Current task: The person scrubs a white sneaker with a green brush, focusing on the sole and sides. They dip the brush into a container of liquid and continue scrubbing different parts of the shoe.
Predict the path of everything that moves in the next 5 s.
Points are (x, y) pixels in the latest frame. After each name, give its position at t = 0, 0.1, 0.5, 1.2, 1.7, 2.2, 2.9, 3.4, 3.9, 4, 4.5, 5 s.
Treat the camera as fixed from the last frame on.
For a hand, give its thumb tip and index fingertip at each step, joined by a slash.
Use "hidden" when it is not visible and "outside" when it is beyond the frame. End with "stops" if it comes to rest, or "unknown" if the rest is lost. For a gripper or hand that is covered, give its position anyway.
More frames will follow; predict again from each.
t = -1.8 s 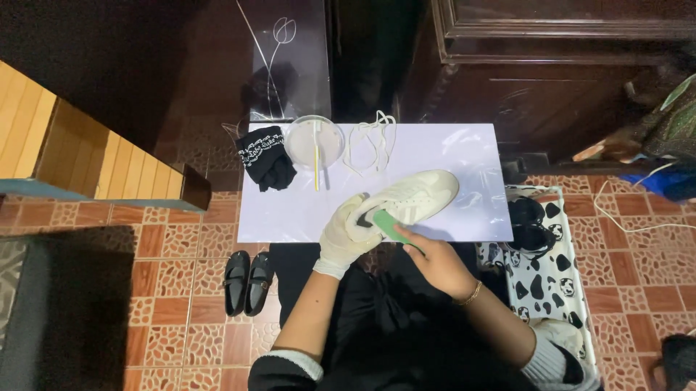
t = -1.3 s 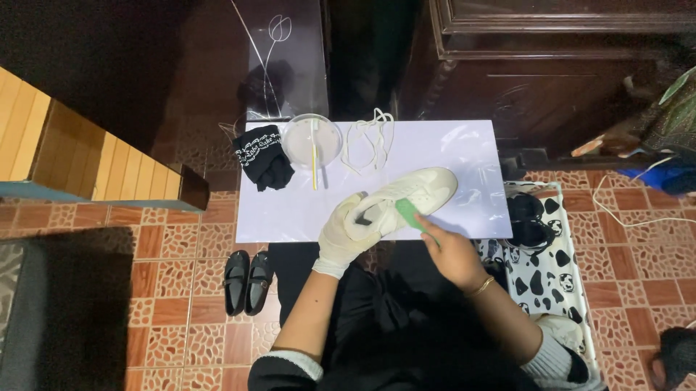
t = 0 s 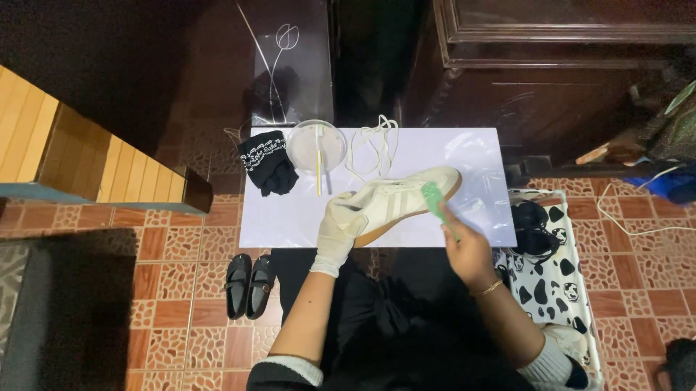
white sneaker: (396, 202) (396, 202) (394, 197) (391, 196) (390, 196) (391, 194) (390, 195) (379, 197) (383, 198) (386, 196) (394, 198) (396, 199)
green scrub brush: (438, 205) (449, 196) (446, 196) (431, 205) (444, 197) (450, 192) (417, 213) (366, 155) (338, 141) (346, 130) (461, 174) (452, 181)
right hand: (445, 230)/(443, 204) (452, 217)/(453, 196) (452, 216)/(451, 193) (440, 227)/(436, 202) (449, 215)/(448, 191) (451, 208)/(458, 193) (425, 230)/(430, 227) (379, 171)/(381, 158) (358, 145)/(356, 145) (372, 143)/(365, 146) (464, 191)/(464, 168) (457, 197)/(454, 177)

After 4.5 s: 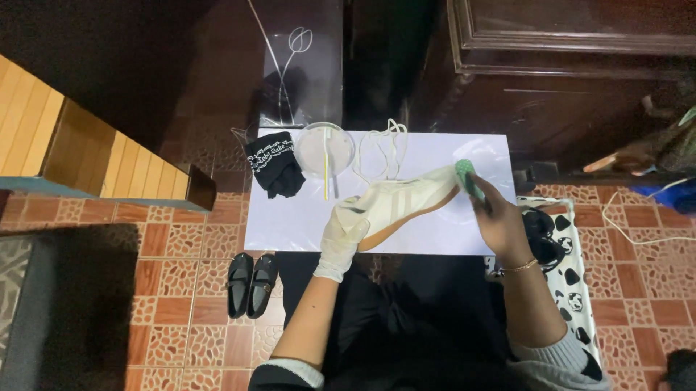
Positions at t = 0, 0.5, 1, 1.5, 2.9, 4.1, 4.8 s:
green scrub brush: (470, 181) (461, 188) (449, 191) (437, 205) (437, 211) (438, 210) (457, 205)
left hand: (369, 219)/(354, 199) (370, 220)/(354, 199) (371, 221)/(355, 198) (378, 229)/(359, 207) (368, 216)/(353, 198) (370, 222)/(354, 200) (393, 246)/(365, 205)
right hand: (472, 199)/(473, 176) (466, 206)/(463, 184) (456, 211)/(451, 188) (445, 227)/(437, 203) (441, 230)/(438, 215) (443, 231)/(438, 208) (462, 221)/(459, 200)

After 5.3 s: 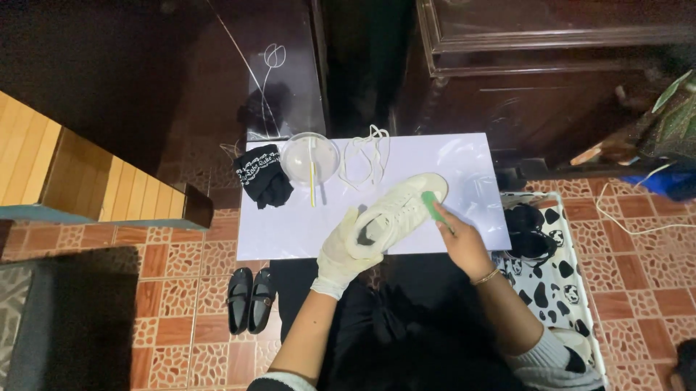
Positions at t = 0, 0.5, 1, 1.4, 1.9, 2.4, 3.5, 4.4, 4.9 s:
white sneaker: (396, 212) (400, 202) (397, 195) (386, 200) (389, 203) (389, 195) stops
green scrub brush: (435, 210) (442, 206) (407, 214) (349, 157) (330, 153) (371, 242) (390, 231) (384, 234) (410, 203)
left hand: (386, 257)/(356, 206) (382, 234)/(371, 209) (374, 235)/(375, 207) (375, 250)/(356, 200) (384, 240)/(362, 196) (383, 241)/(359, 199) (377, 244)/(362, 204) (377, 239)/(357, 200) (376, 235)/(355, 202)
right hand: (439, 222)/(434, 200) (449, 218)/(443, 199) (411, 229)/(402, 206) (361, 164)/(358, 155) (347, 157)/(340, 151) (384, 254)/(378, 242) (397, 252)/(402, 246) (395, 253)/(400, 248) (416, 217)/(415, 202)

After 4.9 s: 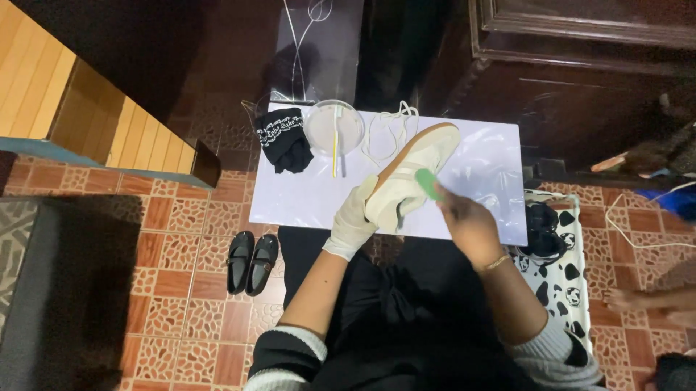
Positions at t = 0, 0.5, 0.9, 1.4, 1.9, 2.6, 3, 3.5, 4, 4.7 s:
green scrub brush: (431, 187) (408, 197) (399, 200) (382, 223) (381, 227) (399, 198) (406, 194) (409, 186) (392, 199) (435, 220)
left hand: (388, 215)/(371, 179) (390, 216)/(372, 180) (391, 214)/(377, 183) (391, 212)/(379, 185) (390, 215)/(378, 186) (390, 218)/(376, 184) (390, 216)/(375, 184) (388, 218)/(370, 180) (396, 219)/(383, 185) (413, 210)/(372, 163)
right hand: (436, 201)/(435, 186) (409, 216)/(410, 208) (410, 218)/(410, 208) (397, 238)/(391, 229) (393, 240)/(392, 231) (408, 221)/(409, 211) (413, 216)/(416, 207) (416, 208)/(417, 201) (404, 217)/(397, 202) (439, 236)/(446, 206)

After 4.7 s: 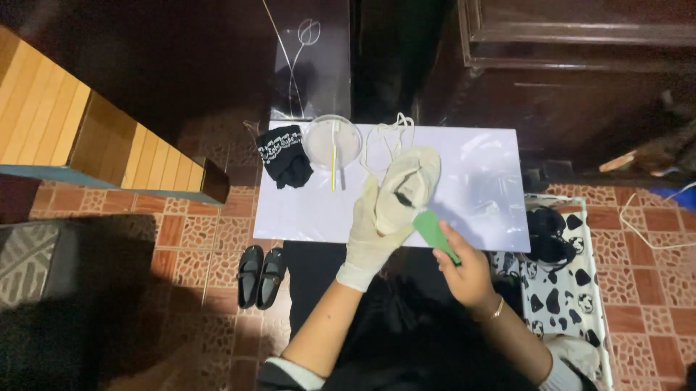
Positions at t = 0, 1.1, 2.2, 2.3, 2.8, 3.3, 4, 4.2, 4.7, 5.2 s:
white sneaker: (407, 189) (418, 208) (413, 203) (413, 203) (401, 192) (412, 194) (406, 190) stops
green scrub brush: (435, 236) (408, 243) (422, 231) (421, 234) (403, 227) (393, 236) (379, 221) (368, 240) (403, 215) (401, 212)
left hand: (412, 227)/(369, 182) (420, 245)/(384, 200) (397, 260)/(387, 233) (400, 256)/(386, 235) (373, 223)/(362, 214) (372, 215)/(364, 200) (353, 209)/(363, 202) (354, 210)/(361, 202) (359, 214)/(359, 202) (367, 219)/(360, 201)
right hand: (439, 252)/(445, 221) (426, 267)/(415, 250) (431, 250)/(427, 228) (429, 256)/(424, 233) (412, 245)/(406, 226) (402, 257)/(401, 243) (391, 239)/(387, 224) (384, 255)/(372, 238) (412, 233)/(407, 217) (409, 231)/(409, 221)

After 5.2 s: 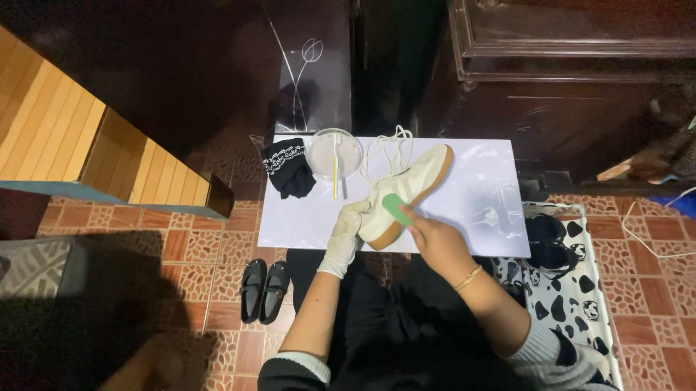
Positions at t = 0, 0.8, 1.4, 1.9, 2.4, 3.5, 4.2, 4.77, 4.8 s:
white sneaker: (402, 191) (420, 199) (426, 192) (399, 199) (418, 192) (405, 194) (402, 198) stops
green scrub brush: (399, 212) (415, 214) (390, 229) (427, 202) (448, 211) (422, 224) (441, 192) (439, 194) (437, 198)
left hand: (367, 220)/(360, 204) (395, 239)/(380, 205) (406, 237)/(375, 189) (401, 223)/(381, 174) (444, 224)/(385, 162) (421, 210)/(384, 185) (418, 220)/(387, 196) (411, 212)/(383, 190) (412, 212)/(382, 189)
right hand: (407, 230)/(407, 220) (425, 231)/(413, 208) (404, 243)/(388, 225) (442, 217)/(433, 205) (458, 220)/(448, 197) (449, 246)/(432, 223) (461, 214)/(448, 186) (458, 222)/(444, 203) (458, 220)/(444, 199)

